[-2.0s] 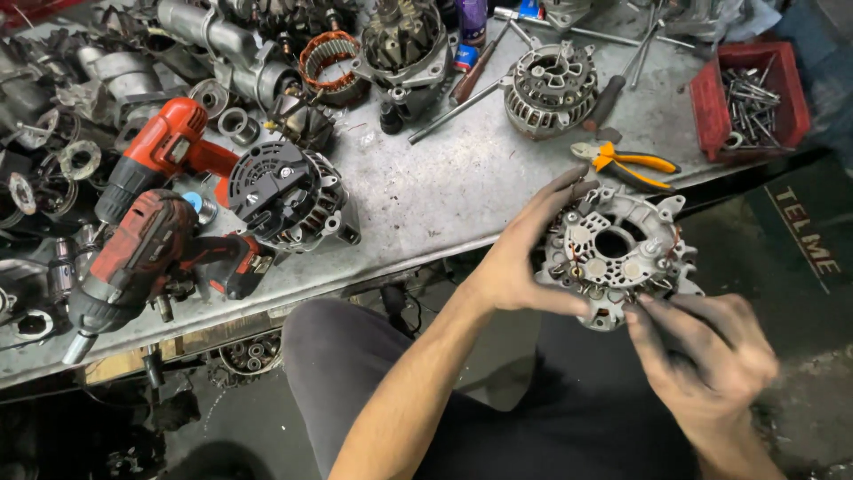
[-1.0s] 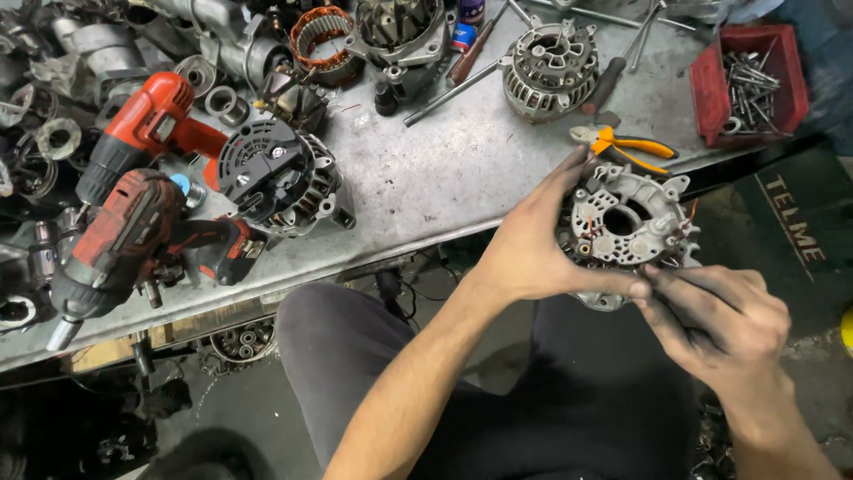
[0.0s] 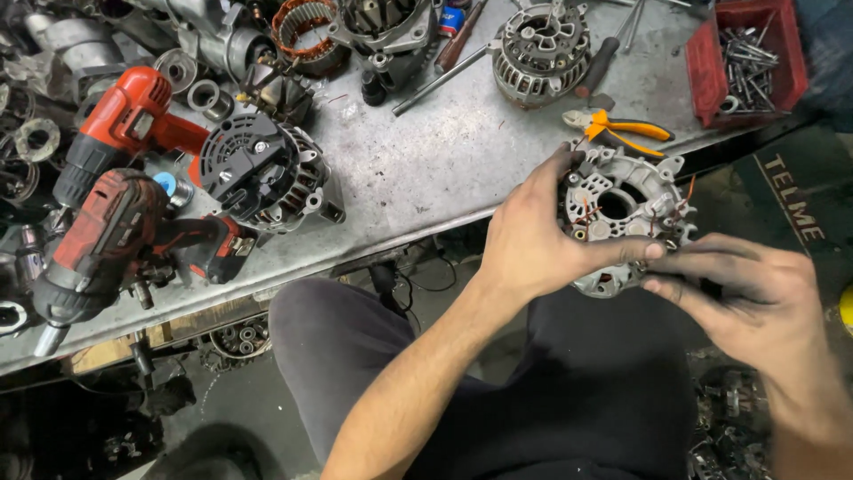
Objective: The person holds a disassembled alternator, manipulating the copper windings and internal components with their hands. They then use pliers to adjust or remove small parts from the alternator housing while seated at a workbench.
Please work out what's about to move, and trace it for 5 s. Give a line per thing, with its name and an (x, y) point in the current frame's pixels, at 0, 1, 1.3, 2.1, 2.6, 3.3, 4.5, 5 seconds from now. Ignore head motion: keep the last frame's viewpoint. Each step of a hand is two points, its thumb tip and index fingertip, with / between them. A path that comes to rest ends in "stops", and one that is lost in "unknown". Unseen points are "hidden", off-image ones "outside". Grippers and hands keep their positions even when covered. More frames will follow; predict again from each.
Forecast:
silver alternator housing with rectifier plate and copper leads: (622, 217) (611, 203) (604, 203) (596, 206) (598, 205) (601, 209) (595, 205) (591, 204)
yellow-handled side cutters: (613, 129) (613, 129) (613, 129) (613, 129) (613, 129) (613, 129) (616, 123) (702, 142)
left hand: (652, 257)/(573, 144) (629, 276)/(546, 142) (615, 266)/(536, 146) (607, 275)/(536, 145) (606, 272)/(536, 147) (592, 262)/(543, 150) (590, 247)/(534, 152) (588, 250)/(530, 152)
right hand: (652, 285)/(663, 258) (752, 175)/(744, 178) (679, 141)/(677, 110) (614, 251)/(623, 150) (625, 271)/(643, 158) (610, 258)/(658, 164) (614, 153)/(641, 104) (705, 169)/(716, 138)

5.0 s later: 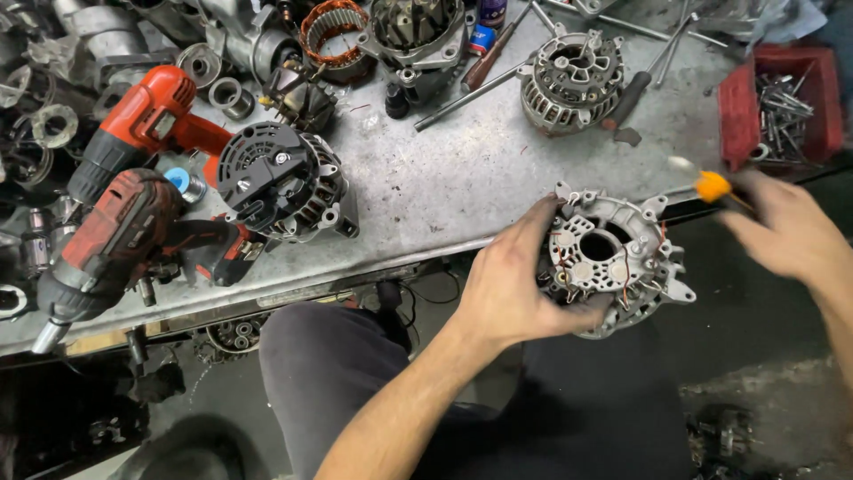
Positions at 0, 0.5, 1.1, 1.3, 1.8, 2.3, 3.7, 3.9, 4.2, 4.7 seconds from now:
silver alternator housing with rectifier plate and copper leads: (606, 259) (651, 266) (627, 257) (612, 256) (572, 238) (550, 249) (568, 242) (568, 253) (570, 223) (479, 199)
yellow-handled side cutters: (724, 192) outside (681, 149) (665, 147) (660, 159) stops
left hand: (599, 306)/(550, 196) (659, 318)/(589, 206) (628, 304)/(559, 207) (613, 306)/(545, 214) (577, 283)/(504, 199) (554, 283)/(494, 208) (558, 270)/(520, 203) (568, 285)/(509, 210) (569, 281)/(503, 200) (473, 240)/(423, 182)
right hand: (723, 219)/(738, 188) outside (674, 181)/(698, 143) (651, 165)/(676, 129) (525, 320)/(507, 263) (544, 380)/(536, 335) unknown

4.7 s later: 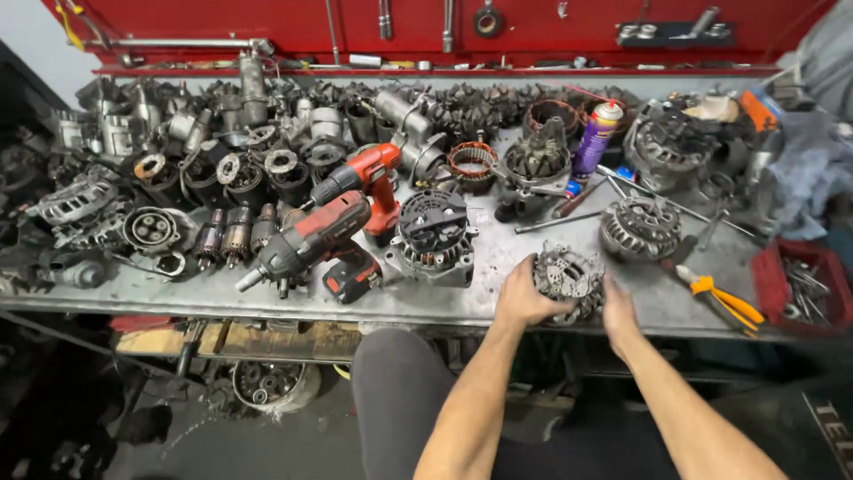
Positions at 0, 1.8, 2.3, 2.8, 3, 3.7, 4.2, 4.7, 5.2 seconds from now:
silver alternator housing with rectifier plate and copper leads: (568, 281) hidden hidden (589, 275) (589, 256) stops
long-nose pliers with orange and black handles: hidden hidden (647, 9) (685, 243) (697, 319) (669, 293) (662, 285) (660, 299) (668, 297)

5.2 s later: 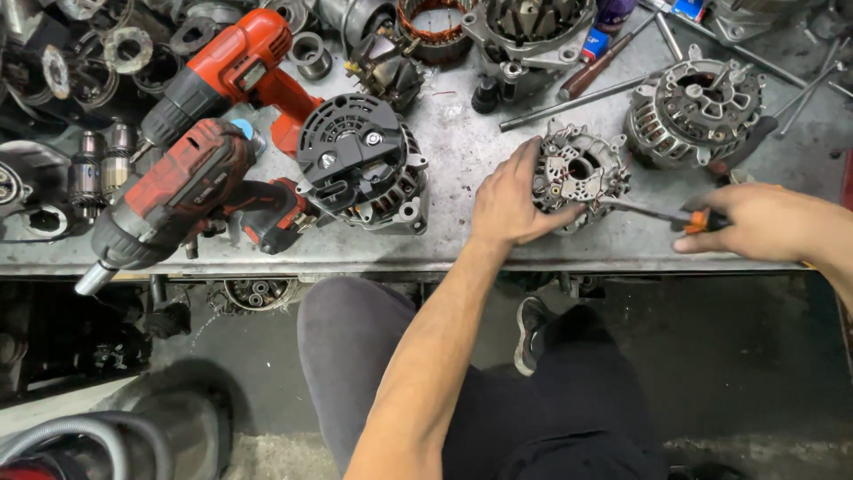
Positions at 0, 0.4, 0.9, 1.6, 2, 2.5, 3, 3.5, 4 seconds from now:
long-nose pliers with orange and black handles: (694, 221) (673, 251) (658, 261) (637, 263) (638, 263) (632, 256) (675, 281) (688, 232) (682, 224)
left hand: (580, 211)/(531, 138) (578, 208)/(529, 135) (581, 206)/(531, 134) (582, 207)/(530, 133) (580, 206)/(529, 131) (613, 195)/(588, 188) (611, 195)/(606, 176) (614, 183)/(596, 176) (575, 213)/(599, 176)
right hand: (679, 252)/(698, 230) (676, 272)/(687, 246) (668, 275)/(667, 245) (634, 275)/(651, 249) (629, 273)/(646, 248) (625, 273)/(639, 250) (666, 300)/(682, 274) (690, 258)/(697, 230) (691, 251)/(697, 219)

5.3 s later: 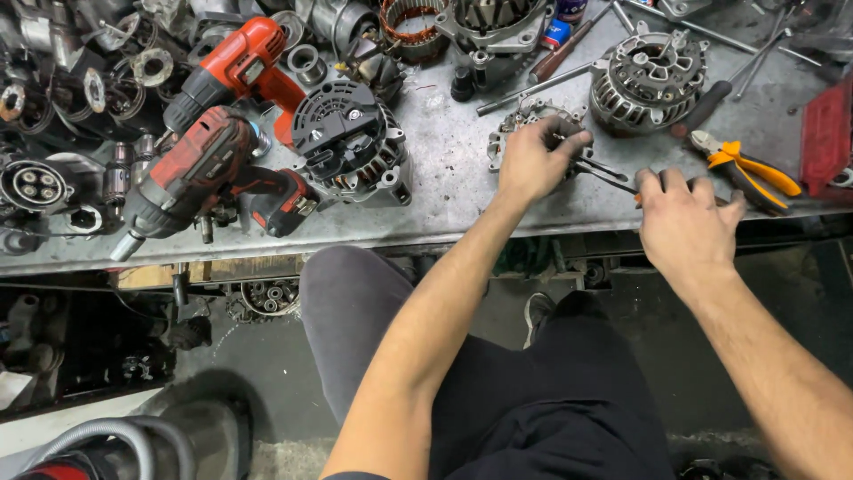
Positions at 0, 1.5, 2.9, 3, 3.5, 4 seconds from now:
long-nose pliers with orange and black handles: (641, 195) (620, 205) (605, 179) (605, 180) (599, 189) (602, 187)
left hand: (587, 136)/(574, 135) (527, 144)/(487, 110) (575, 181)/(527, 103) (573, 172)/(526, 105) (563, 178)/(531, 97) (533, 201)/(528, 114)
right hand: (655, 208)/(646, 184) (654, 226)/(651, 195) (656, 197)/(639, 174) (654, 200)/(639, 175) (641, 211)/(638, 185) (665, 224)/(646, 190)

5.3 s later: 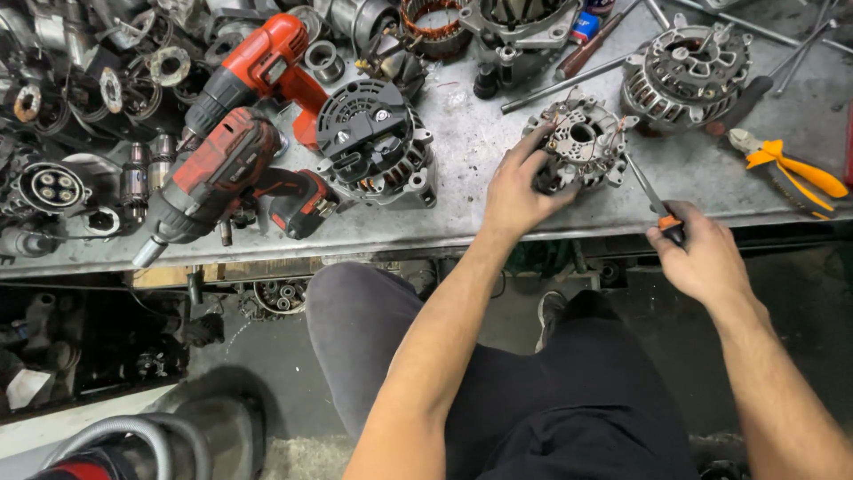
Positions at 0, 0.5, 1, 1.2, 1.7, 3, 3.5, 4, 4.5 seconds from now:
long-nose pliers with orange and black handles: (666, 220) (665, 187) (693, 172) (693, 172) (693, 172) (693, 172) (666, 169) (656, 240) (643, 223)
left hand: (573, 188)/(549, 174) (574, 193)/(551, 168) (578, 182)/(554, 143) (571, 188)/(553, 125) (536, 160)/(539, 133) (575, 195)/(565, 160) (569, 209)/(568, 148) stops
right hand: (650, 232)/(666, 204) (659, 214)/(679, 178) (596, 193)/(638, 151) (595, 178)/(633, 148) (614, 177)/(643, 144) (597, 173)/(613, 159) (643, 197)/(668, 168) (640, 253)/(637, 239) (613, 253)/(622, 227)

